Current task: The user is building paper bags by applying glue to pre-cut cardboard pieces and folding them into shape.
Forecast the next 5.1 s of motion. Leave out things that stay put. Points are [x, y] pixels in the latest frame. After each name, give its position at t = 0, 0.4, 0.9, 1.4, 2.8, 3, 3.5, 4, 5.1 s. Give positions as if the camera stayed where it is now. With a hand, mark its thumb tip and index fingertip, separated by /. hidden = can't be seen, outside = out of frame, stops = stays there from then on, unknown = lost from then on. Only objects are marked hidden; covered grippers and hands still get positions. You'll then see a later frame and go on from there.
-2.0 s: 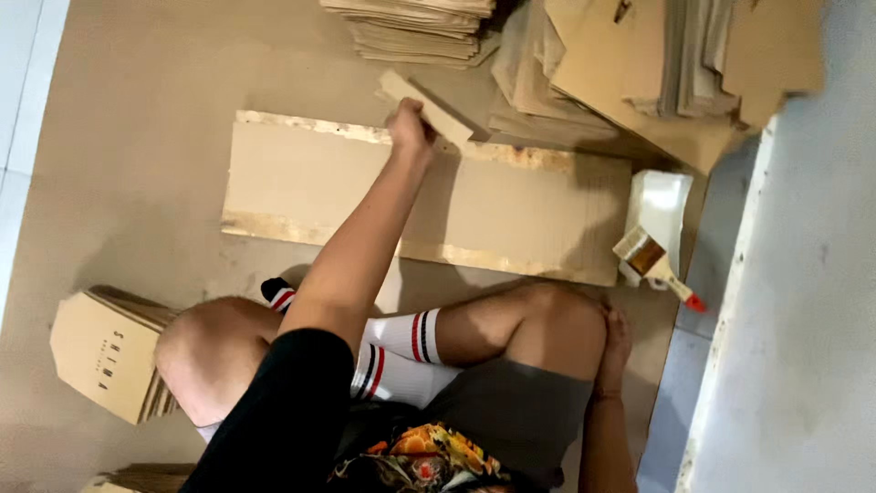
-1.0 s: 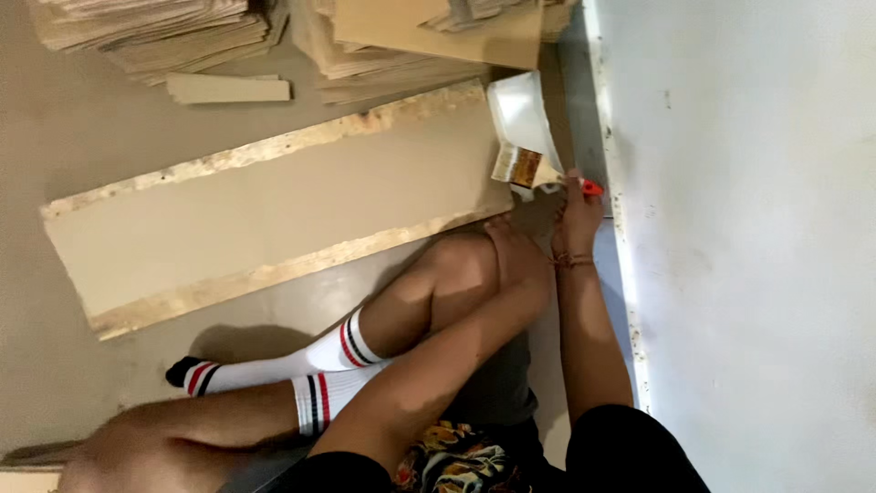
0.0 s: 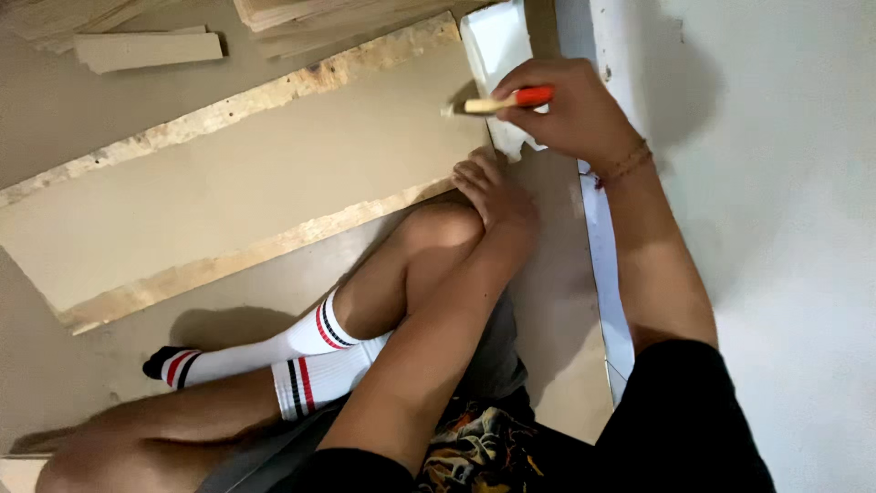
glue brush with red-tipped handle: [495, 103] [466, 119] [449, 55] [419, 75] [352, 64] [359, 164] [329, 117] [309, 131] [526, 86]
left hand: [530, 193]/[486, 157] [520, 188]/[493, 152] [534, 199]/[492, 168] [528, 179]/[492, 154] [490, 192]/[451, 175] [482, 190]/[432, 181] [406, 211]/[431, 194] [398, 219]/[387, 207] [363, 247]/[371, 226]
right hand: [498, 102]/[500, 91] [469, 99]/[467, 106] [456, 67]/[458, 68] [420, 90]/[418, 91] [347, 80]/[341, 72] [342, 145]/[343, 157] [308, 106]/[337, 100] [306, 143]/[309, 137] [522, 86]/[532, 74]

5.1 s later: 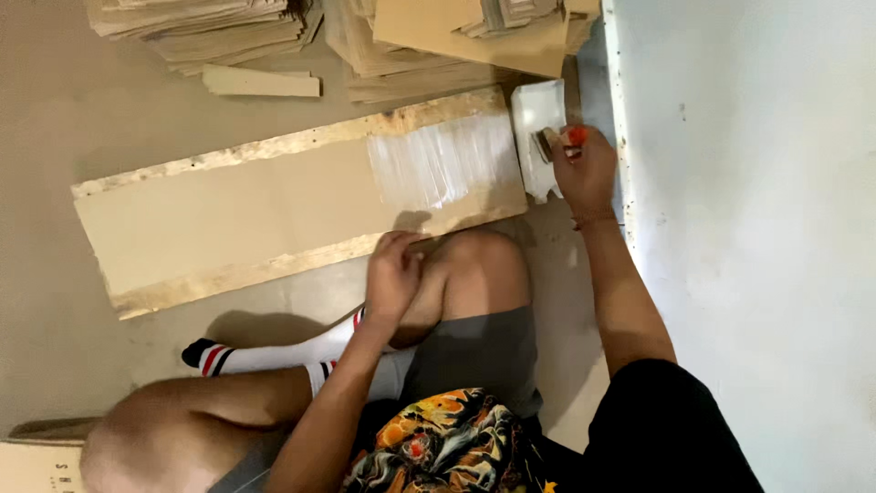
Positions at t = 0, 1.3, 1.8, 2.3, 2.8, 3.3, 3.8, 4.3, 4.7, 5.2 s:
glue brush with red-tipped handle: [560, 141] [332, 123] [290, 151] [279, 132] [570, 146] [571, 146] [296, 200] [253, 182] [215, 171] [501, 148]
left hand: [416, 253]/[425, 236] [406, 266]/[391, 232] [405, 262]/[389, 229] [404, 265]/[393, 233] [397, 267]/[402, 247] [353, 301]/[338, 269] [360, 280]/[325, 248] [363, 285]/[327, 250] [371, 289]/[334, 252] [367, 286]/[337, 252]
right hand: [557, 140]/[566, 131] [331, 137]/[327, 125] [280, 151]/[297, 141] [267, 139]/[299, 134] [564, 138]/[576, 135] [577, 141]/[578, 145] [296, 199]/[293, 184] [266, 206]/[265, 197] [222, 187]/[227, 178] [489, 142]/[501, 139]

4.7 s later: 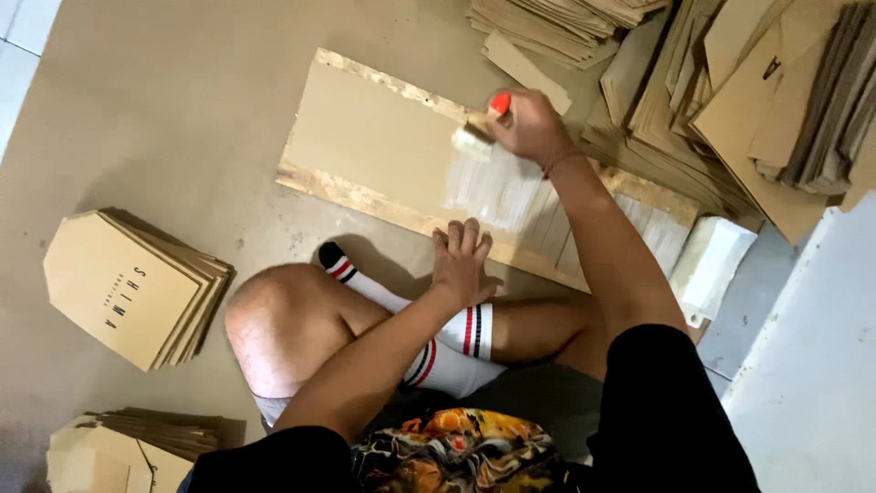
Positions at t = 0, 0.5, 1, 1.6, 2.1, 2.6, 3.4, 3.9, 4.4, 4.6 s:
glue brush with red-tipped handle: [486, 120] [723, 262] [748, 284] [747, 282] [454, 144] [445, 92] [411, 82] [369, 101] [367, 81] [387, 57]
left hand: [501, 291]/[486, 238] [487, 283]/[479, 237] [480, 253]/[476, 247] [442, 258]/[427, 209] [450, 249]/[441, 202] [454, 258]/[437, 207] [433, 219]/[396, 174] [424, 220]/[394, 182] [425, 229]/[393, 195] [421, 214]/[387, 182]
right hand: [479, 137]/[490, 133] [717, 252]/[728, 255] [748, 281]/[753, 283] [756, 280]/[760, 285] [453, 137]/[453, 133] [437, 86]/[449, 115] [403, 95]/[407, 78] [360, 84]/[382, 89] [361, 81]/[380, 73] [380, 77]/[390, 68]

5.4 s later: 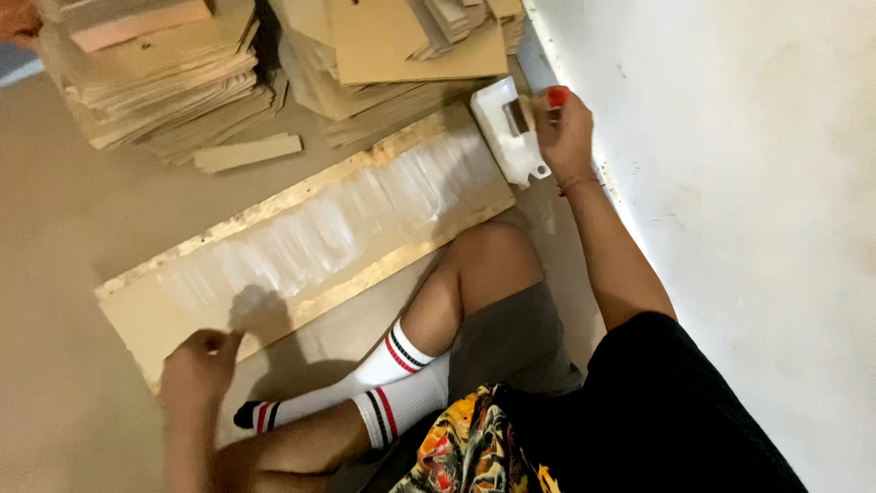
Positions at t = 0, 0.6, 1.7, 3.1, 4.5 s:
glue brush with red-tipped handle: [532, 110] [537, 124] [112, 334] [102, 326] [519, 167]
left hand: [240, 331]/[227, 347] [216, 392]/[193, 371] [237, 372]/[211, 355] [251, 357]/[214, 339] [237, 325]/[213, 317]
right hand: [542, 96]/[539, 99] [529, 132]/[535, 123] [120, 338]/[117, 332] [86, 313]/[101, 310] [553, 160]/[535, 176]

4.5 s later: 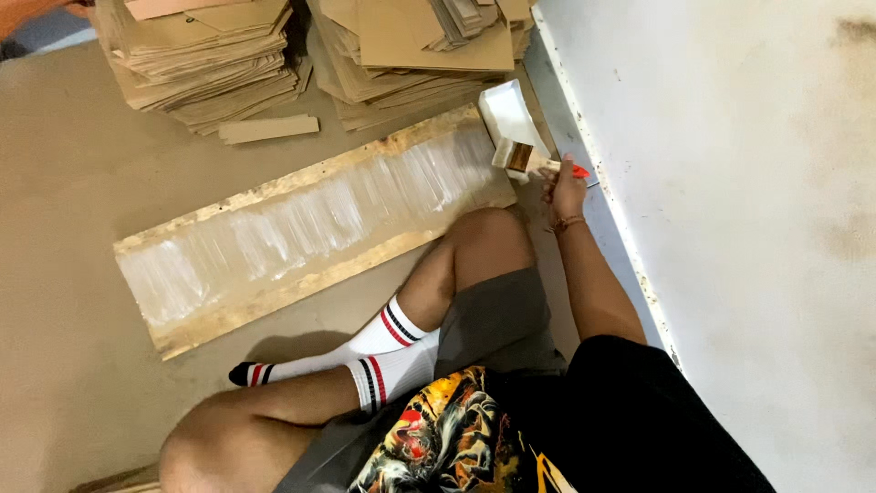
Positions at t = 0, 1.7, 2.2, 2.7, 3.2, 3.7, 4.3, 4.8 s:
stack of brown SHIMA paper bags: outside outside outside outside outside outside [258, 459] [291, 436]
brown SHIMA paper bag: outside outside outside outside outside outside [227, 489] outside
glue-coated cardboard strip: hidden hidden hidden hidden hidden hidden [122, 332] [117, 310]
left hand: [258, 289]/[236, 279] outside outside outside outside outside outside outside

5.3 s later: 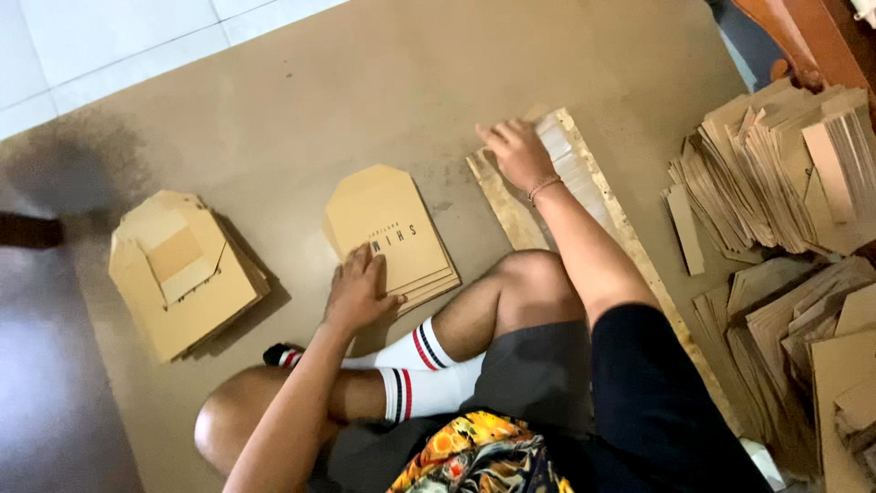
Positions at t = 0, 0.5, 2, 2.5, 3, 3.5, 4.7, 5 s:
brown SHIMA paper bag: [383, 229] [375, 224] [383, 233] [377, 256] [380, 258] [375, 232] [374, 224] [361, 218]
glue-coated cardboard strip: [527, 125] [431, 262] hidden hidden hidden hidden hidden hidden
glue-coated cardboard strip: hidden [519, 155] [519, 155] [519, 155] [519, 155] [519, 155] [527, 136] [425, 226]
left hand: [403, 291]/[383, 254] [377, 277]/[378, 273] [391, 300]/[382, 295] [346, 297]/[344, 309] [375, 287]/[363, 282] [401, 293]/[378, 260] [393, 301]/[392, 279] [370, 278]/[371, 263]
right hand: [490, 154]/[487, 148] [475, 263]/[464, 238] [402, 304]/[425, 285] [423, 262]/[439, 259] [428, 265]/[421, 264] [417, 268]/[423, 271] [491, 148]/[489, 146] [482, 218]/[467, 201]

